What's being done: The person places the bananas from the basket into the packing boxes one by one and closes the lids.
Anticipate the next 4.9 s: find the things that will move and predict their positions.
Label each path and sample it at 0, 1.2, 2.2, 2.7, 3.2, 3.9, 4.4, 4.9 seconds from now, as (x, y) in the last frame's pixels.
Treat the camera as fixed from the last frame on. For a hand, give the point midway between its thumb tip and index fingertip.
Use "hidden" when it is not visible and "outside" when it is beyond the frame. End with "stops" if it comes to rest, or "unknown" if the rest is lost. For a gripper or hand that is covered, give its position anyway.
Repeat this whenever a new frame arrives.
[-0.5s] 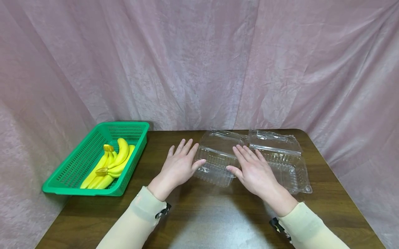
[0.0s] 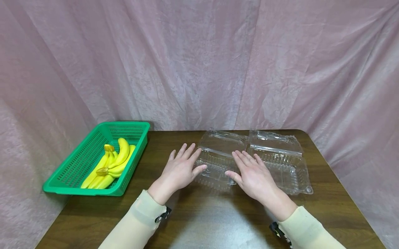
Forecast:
clear plastic clamshell box: (218, 159) (217, 162) (213, 163) (211, 161) (208, 160) stops
left hand: (202, 157) (199, 167) (197, 168) stops
right hand: (228, 162) (224, 175) (225, 173) (226, 169) (225, 168) (220, 169) (220, 168) unknown

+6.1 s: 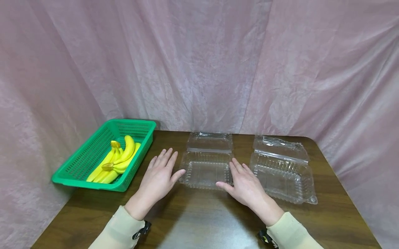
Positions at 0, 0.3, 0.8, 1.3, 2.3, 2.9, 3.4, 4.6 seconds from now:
left hand: (178, 161) (171, 158) (163, 151) (156, 145) (143, 136) (137, 135) (133, 136) (128, 137)

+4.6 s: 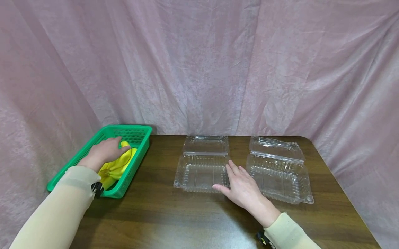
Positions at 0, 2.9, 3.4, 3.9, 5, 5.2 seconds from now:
bunch of yellow bananas: (123, 160) (126, 155) (126, 155) (127, 153) (125, 145) (126, 144)
left hand: (123, 142) (123, 163) (125, 162) (124, 163) (120, 153) (120, 152)

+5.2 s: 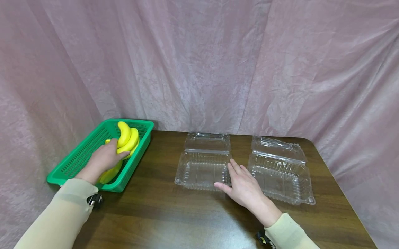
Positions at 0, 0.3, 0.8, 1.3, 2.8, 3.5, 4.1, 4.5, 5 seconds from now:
bunch of yellow bananas: (128, 140) (127, 137) (127, 133) (139, 131) (184, 141) (200, 150) (209, 158) (210, 164) (210, 167)
left hand: (122, 147) (121, 146) (122, 143) (132, 143) (175, 151) (190, 161) (198, 168) (199, 172) (197, 174)

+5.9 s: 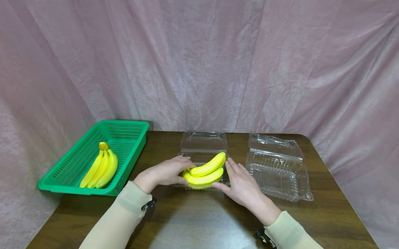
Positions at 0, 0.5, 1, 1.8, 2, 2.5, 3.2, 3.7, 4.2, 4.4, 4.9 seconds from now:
left hand: (190, 176) (191, 171) (200, 170) (201, 170) (200, 168) (195, 157) (188, 148) stops

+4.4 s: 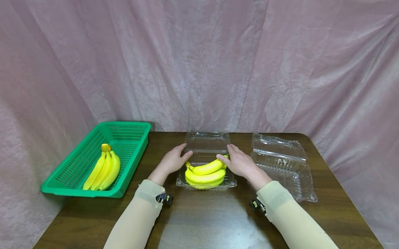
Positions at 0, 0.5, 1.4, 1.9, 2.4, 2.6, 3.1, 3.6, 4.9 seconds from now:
right hand: (221, 149) (222, 148) (224, 146) (225, 145) (225, 144) (226, 142) (227, 142) (228, 142) (231, 147)

